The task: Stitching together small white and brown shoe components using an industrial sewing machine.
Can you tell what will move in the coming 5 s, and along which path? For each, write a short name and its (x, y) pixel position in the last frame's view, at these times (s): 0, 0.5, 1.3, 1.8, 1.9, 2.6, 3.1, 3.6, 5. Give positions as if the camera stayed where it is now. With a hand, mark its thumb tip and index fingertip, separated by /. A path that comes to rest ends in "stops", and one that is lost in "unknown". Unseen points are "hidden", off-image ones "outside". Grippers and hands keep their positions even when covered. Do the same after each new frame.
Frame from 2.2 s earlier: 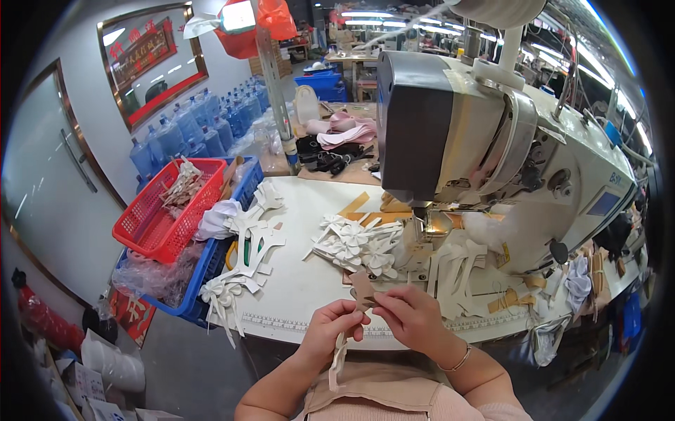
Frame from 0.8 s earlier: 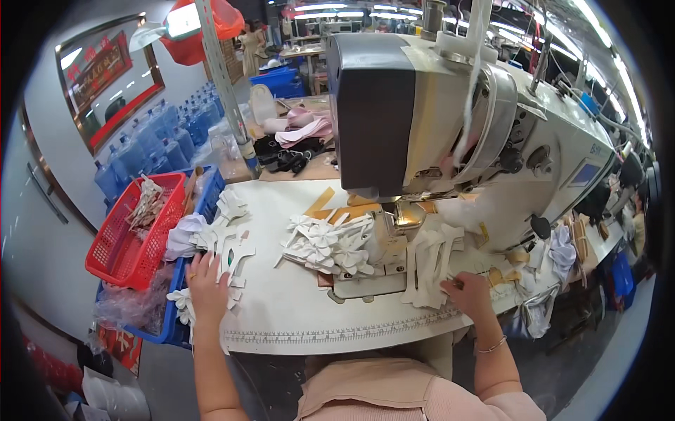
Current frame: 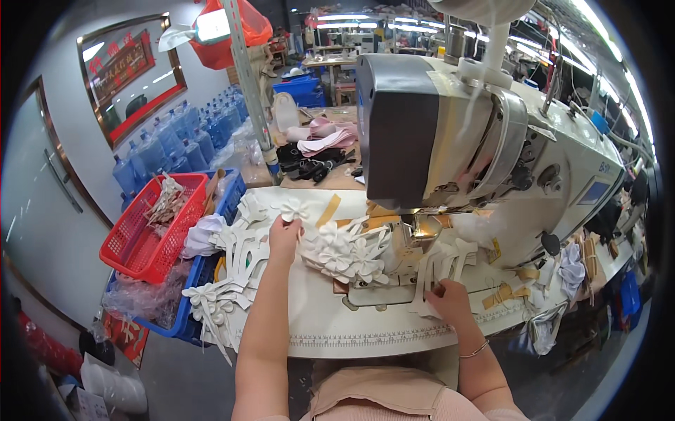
small metal thread snips: (438, 288) (467, 284) (460, 297) (465, 297) (466, 294) (459, 296) (452, 298) (456, 302) (458, 295)
white flower strap with brown underside: (292, 212) (273, 272) (324, 270) stops
white flower strap with brown underside: hidden hidden (305, 229) (363, 301) (368, 305) (379, 310) (369, 310) (375, 323) (376, 323)
white I-shaped leather piece: (439, 269) (452, 265) (453, 272) (449, 272) (449, 270) (458, 269) (450, 262) (451, 267) (456, 266)
left hand: (300, 219)/(296, 213) (283, 276)/(278, 269) (319, 230)/(314, 224) (380, 317)/(385, 314) (376, 329)/(378, 330) (393, 308)/(396, 298) (381, 300)/(383, 294) (367, 316)/(377, 294) (396, 310)/(398, 306)
right hand: (427, 294)/(437, 295) (463, 272)/(460, 266) (452, 286)/(454, 281) (455, 291)/(450, 285) (454, 293)/(452, 284) (462, 298)/(463, 289) (434, 297)/(435, 293) (439, 301)/(438, 297) (442, 294)/(444, 294)

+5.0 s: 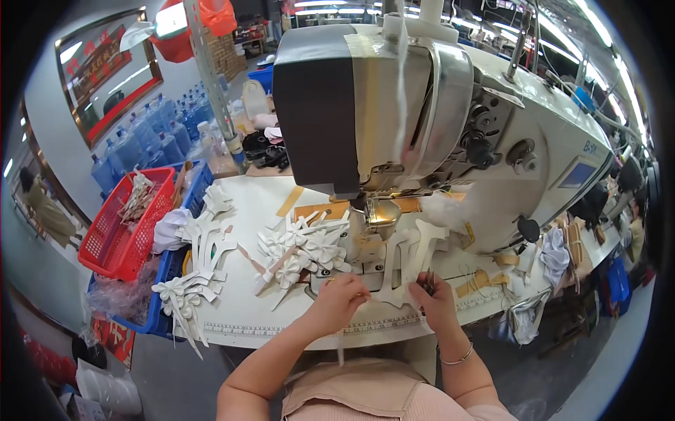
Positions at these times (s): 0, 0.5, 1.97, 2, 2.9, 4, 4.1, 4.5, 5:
small metal thread snips: (429, 284) (418, 285) (409, 301) (410, 300) (377, 296) (422, 286) (409, 284) (419, 281) (414, 290)
left hand: (363, 301)/(365, 296) (377, 296)/(375, 294) (374, 301)/(374, 301) (374, 301)/(374, 301) (362, 304)/(364, 301) (351, 301)/(354, 296) (356, 304)/(358, 298) (368, 302)/(365, 299) (376, 304)/(372, 301)
right hand: (412, 283)/(414, 284) (401, 285)/(402, 283) (392, 299)/(396, 295) (393, 298)/(396, 294) (382, 305)/(383, 291) (409, 287)/(420, 276) (399, 293)/(412, 279) (405, 285)/(407, 288) (399, 293)/(400, 299)

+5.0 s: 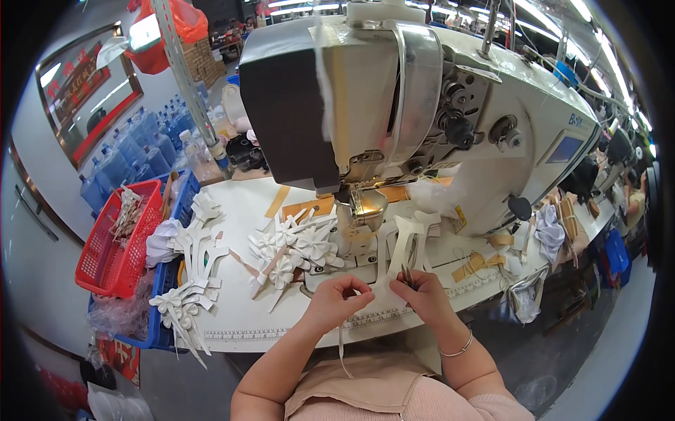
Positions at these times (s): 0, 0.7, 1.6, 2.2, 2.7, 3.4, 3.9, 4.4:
white flower strap with brown underside: (345, 308) (344, 309) (333, 274) (326, 240) (326, 239) (322, 242) (365, 247) (375, 253)
white I-shaped leather piece: (401, 249) (394, 250) (382, 215) (366, 210) (360, 209) stops
left hand: (370, 296)/(367, 294) (368, 297)/(361, 297) (357, 255)/(353, 259) (340, 213)/(346, 212) (342, 214)/(346, 212) (342, 202)/(343, 204) (348, 236)/(357, 223) (349, 230)/(361, 220)
right hand: (392, 284)/(394, 289) (386, 290)/(390, 294) (398, 227)/(401, 226) (380, 207)/(381, 198) (366, 231)/(364, 206) (366, 223)/(362, 209) (371, 204)/(367, 193) (375, 198)/(371, 187)

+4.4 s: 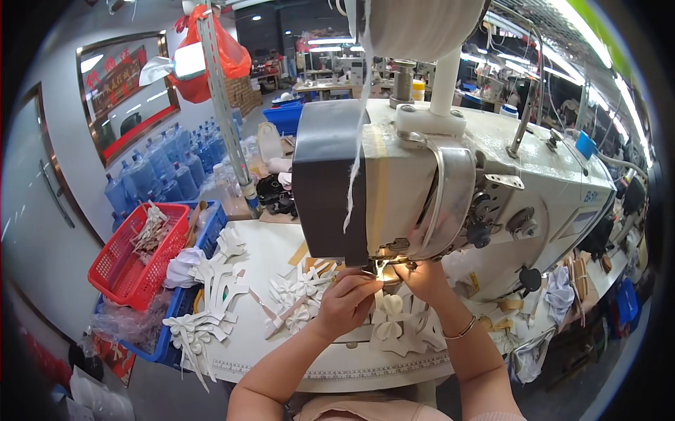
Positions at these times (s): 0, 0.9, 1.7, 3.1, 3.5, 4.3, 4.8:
white flower strap with brown underside: (389, 314) (354, 298) (341, 305) (345, 289) (349, 300) (349, 300) (342, 310)
white I-shaped leather piece: (381, 270) (379, 273) (369, 301) (383, 282) (381, 276) (385, 275) (382, 284)
left hand: (368, 290)/(381, 283) (364, 276)/(364, 271) (355, 271)/(354, 264) (356, 282)/(352, 275) (355, 278)/(361, 276) (355, 276)/(360, 275) (353, 307)/(358, 303)
right hand: (396, 262)/(393, 250) (406, 280)/(392, 270) (407, 284)/(394, 271) (407, 273)/(398, 267) (400, 292)/(391, 285) (420, 278)/(426, 263) (418, 310)/(416, 292)

